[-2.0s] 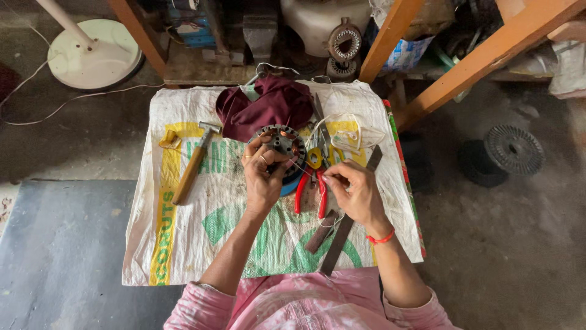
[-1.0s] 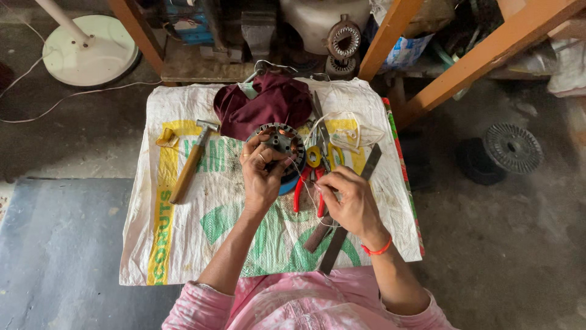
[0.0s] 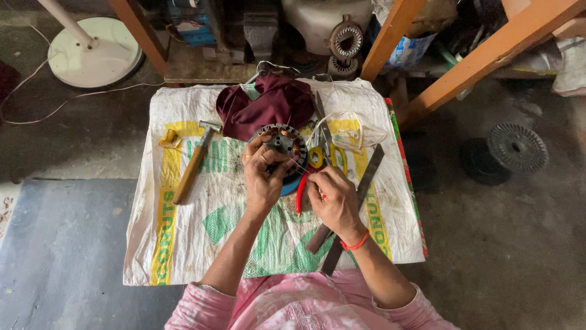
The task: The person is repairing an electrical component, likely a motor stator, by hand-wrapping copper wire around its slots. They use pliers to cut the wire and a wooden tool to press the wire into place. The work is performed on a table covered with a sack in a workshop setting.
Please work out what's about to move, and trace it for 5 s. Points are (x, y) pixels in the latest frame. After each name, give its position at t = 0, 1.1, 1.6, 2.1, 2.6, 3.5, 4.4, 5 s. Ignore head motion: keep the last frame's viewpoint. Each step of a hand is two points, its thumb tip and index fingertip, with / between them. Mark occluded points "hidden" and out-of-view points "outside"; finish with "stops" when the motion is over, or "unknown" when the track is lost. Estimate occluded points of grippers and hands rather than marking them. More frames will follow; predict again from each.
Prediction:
thin white binding thread: (309, 176) (304, 177) (305, 177) (304, 177) (320, 170) (312, 171) (308, 167) (312, 165)
right hand: (310, 181)/(312, 180) (306, 180)/(307, 181) (305, 181)/(305, 180) (308, 179)/(309, 181) (323, 177)/(323, 179) (314, 179)/(316, 184) (306, 173)/(307, 178) (301, 172)/(302, 174)

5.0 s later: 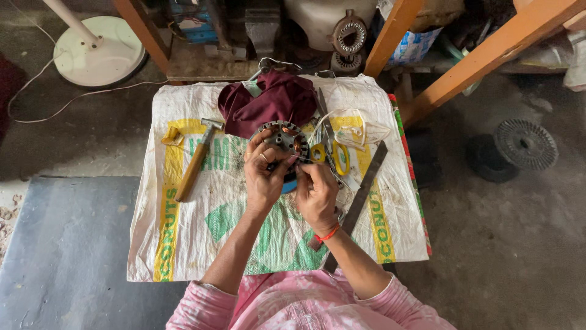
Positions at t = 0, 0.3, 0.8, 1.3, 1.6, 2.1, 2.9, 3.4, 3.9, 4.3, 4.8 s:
thin white binding thread: (311, 162) (311, 161) (305, 161) (337, 220) (321, 183) (318, 161) (308, 157) (305, 159) (311, 183) (315, 185) (333, 177)
right hand: (301, 169)/(302, 171) (300, 172)/(300, 166) (291, 169)/(308, 156) (298, 167)/(287, 146) (303, 150)/(292, 136) (357, 81)/(363, 79) (330, 125)/(339, 118) (309, 132)/(315, 126) (311, 160)/(307, 156) (325, 160)/(310, 166) (348, 167)/(334, 155)

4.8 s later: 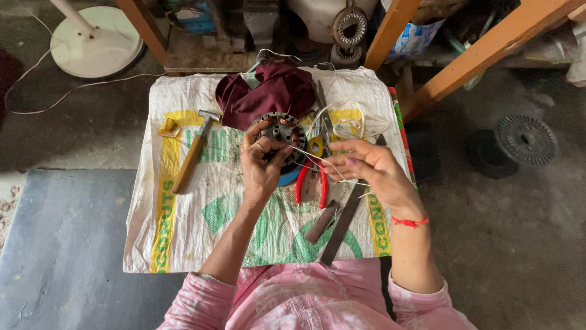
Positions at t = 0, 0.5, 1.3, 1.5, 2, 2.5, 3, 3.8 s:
thin white binding thread: (331, 171) (384, 160) (313, 163) (304, 157) (310, 145) (328, 136) (331, 145) (312, 142)
right hand: (346, 161)/(332, 148) (486, 119)/(475, 113) (310, 171)/(317, 142) (303, 166)/(306, 146) (320, 144)/(321, 150) (358, 135)/(356, 137) (369, 136)/(369, 135) (317, 141)/(312, 155)

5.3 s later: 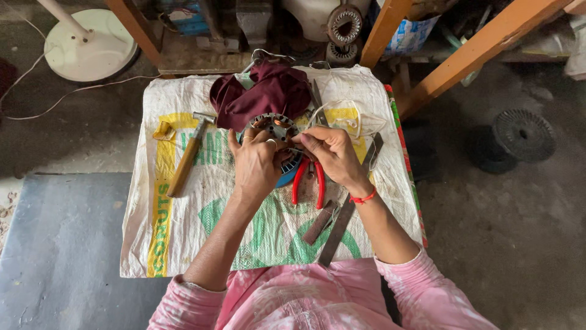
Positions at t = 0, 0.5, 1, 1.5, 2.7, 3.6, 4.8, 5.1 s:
thin white binding thread: (295, 148) (295, 148) (298, 142) (295, 152) (297, 143) (301, 127) (320, 107) (309, 131)
right hand: (303, 138)/(295, 141) (302, 137)/(297, 140) (300, 144)/(310, 145) (297, 159)/(306, 155) (301, 146)/(310, 140) (299, 140)/(302, 136) (340, 69)/(352, 82) (286, 118)/(279, 122)

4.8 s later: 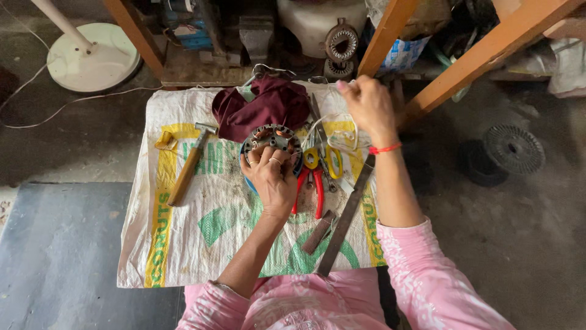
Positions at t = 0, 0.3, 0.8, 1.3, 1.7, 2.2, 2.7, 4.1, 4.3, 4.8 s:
thin white binding thread: (320, 119) (309, 142) (292, 177) (273, 190) (293, 197) (317, 207) (319, 204) (333, 189) (336, 189) (328, 187)
left hand: (288, 161)/(289, 157) (289, 163)/(290, 156) (276, 169)/(273, 162) (270, 166)/(270, 159) (271, 168)/(268, 160) stops
right hand: (341, 84)/(351, 97) (286, 129)/(279, 132) (306, 146)/(296, 148) (272, 218)/(274, 214) (294, 222)/(311, 219) (355, 168)/(371, 179) (360, 174)/(367, 176) (344, 163)/(344, 160) (348, 161)/(348, 159) (333, 192)/(341, 174)

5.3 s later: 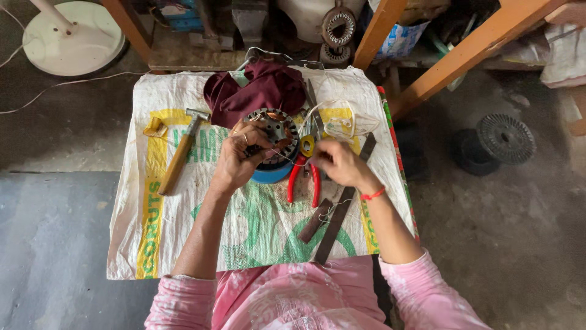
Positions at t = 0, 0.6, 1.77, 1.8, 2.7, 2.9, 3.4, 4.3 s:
thin white binding thread: (311, 167) (329, 191) (331, 201) (330, 201) (327, 179) (320, 163) (310, 165) (296, 159)
right hand: (311, 159)/(318, 160) (322, 124)/(316, 103) (334, 186)/(327, 180) (333, 187)/(328, 181) (324, 168)/(330, 163) (322, 157)/(323, 155) (315, 167)/(318, 169) (297, 160)/(301, 161)

